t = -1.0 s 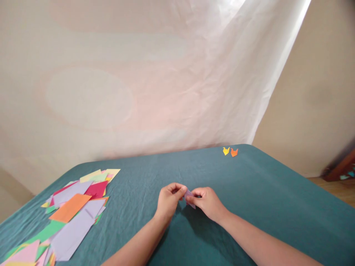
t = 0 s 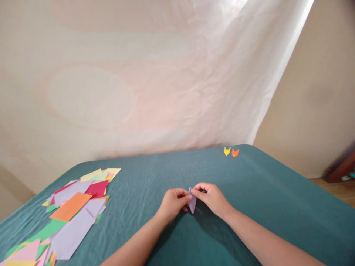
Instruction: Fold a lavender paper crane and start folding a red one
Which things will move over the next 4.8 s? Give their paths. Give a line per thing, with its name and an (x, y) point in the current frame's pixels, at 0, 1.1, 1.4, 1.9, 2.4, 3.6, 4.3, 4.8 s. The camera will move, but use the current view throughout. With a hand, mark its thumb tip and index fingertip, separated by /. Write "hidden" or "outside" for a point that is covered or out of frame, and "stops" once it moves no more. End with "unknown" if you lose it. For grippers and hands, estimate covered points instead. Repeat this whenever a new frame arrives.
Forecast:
lavender paper crane: (192, 201) (189, 198) (189, 198) (189, 199) (189, 198) (192, 190) (189, 193) (189, 193)
left hand: (193, 197)/(192, 201) (191, 192)/(190, 198) (189, 193)/(189, 198) (189, 193)/(189, 199) (188, 192)/(187, 200) (188, 192)/(191, 188) (187, 190)/(187, 197) (192, 192)/(191, 195)

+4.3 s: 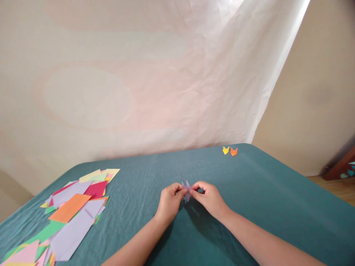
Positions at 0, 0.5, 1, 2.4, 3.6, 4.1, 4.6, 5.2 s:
left hand: (186, 190)/(186, 196) (191, 191)/(190, 194) (186, 186)/(188, 191) (192, 195)/(189, 201) (189, 194)/(188, 197) (189, 192)/(188, 195) (190, 192)/(189, 196) (187, 191)/(187, 197)

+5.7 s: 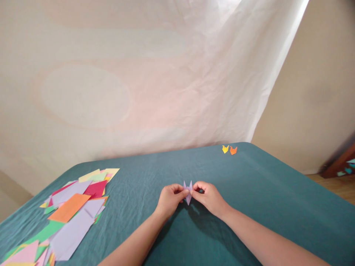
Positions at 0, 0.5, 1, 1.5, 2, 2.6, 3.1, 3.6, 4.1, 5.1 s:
right hand: (192, 191)/(193, 195) (191, 191)/(191, 195) (190, 191)/(191, 195) (190, 190)/(192, 195) (191, 187)/(189, 191) (191, 191)/(188, 190) (191, 192)/(188, 191) (192, 190)/(189, 191) (192, 191)/(189, 191) (193, 193)/(193, 192)

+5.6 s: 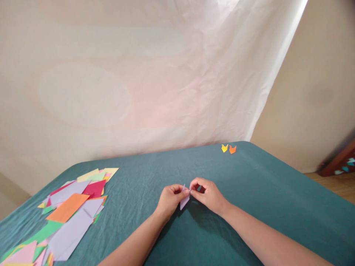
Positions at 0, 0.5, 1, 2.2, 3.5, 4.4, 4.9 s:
lavender paper crane: (185, 198) (183, 197) (183, 196) (182, 192) (186, 195) (188, 188) (187, 186)
left hand: (191, 191)/(189, 195) (190, 190)/(189, 193) (189, 188)/(188, 191) (188, 187)/(188, 192) (189, 194)/(187, 185) (188, 188)/(185, 189) (186, 188)/(186, 184)
right hand: (192, 191)/(191, 192) (192, 192)/(191, 193) (191, 191)/(190, 191) (191, 191)/(190, 194) (192, 187)/(193, 192) (191, 187)/(194, 187) (191, 187)/(188, 184)

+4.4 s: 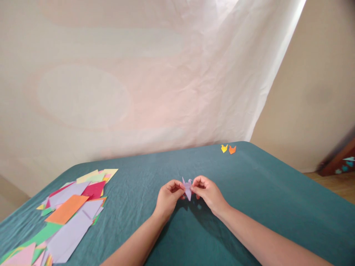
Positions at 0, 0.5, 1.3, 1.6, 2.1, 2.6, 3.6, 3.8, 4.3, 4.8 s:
lavender paper crane: (187, 189) (187, 187) (187, 189) (187, 189) (187, 189) (187, 190) (186, 191) (187, 191) (187, 190) (193, 184)
right hand: (191, 187)/(194, 187) (191, 188)/(188, 185) (192, 185)/(190, 189) (191, 186)/(192, 190) (190, 186)/(193, 190) (191, 187)/(194, 188) (187, 191)/(188, 194) (187, 192)/(189, 196) (189, 189)/(193, 196) (195, 187)/(196, 190)

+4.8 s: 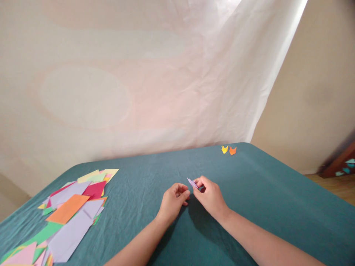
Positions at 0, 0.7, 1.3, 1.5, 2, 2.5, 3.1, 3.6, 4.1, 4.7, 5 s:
lavender paper crane: (194, 185) (186, 192) (187, 192) (187, 192) (187, 189) stops
left hand: (191, 191)/(189, 189) (187, 190)/(185, 187) (188, 190)/(185, 190) (187, 191)/(183, 190) (185, 190)/(187, 187) (186, 187)/(186, 187) (187, 187)/(186, 189) (186, 187)/(185, 191) stops
right hand: (196, 188)/(197, 191) (192, 190)/(191, 188) (190, 190)/(193, 188) (190, 191)/(193, 189) (191, 189)/(188, 187) (191, 187)/(189, 188) (191, 187)/(189, 190) (191, 187)/(191, 191) stops

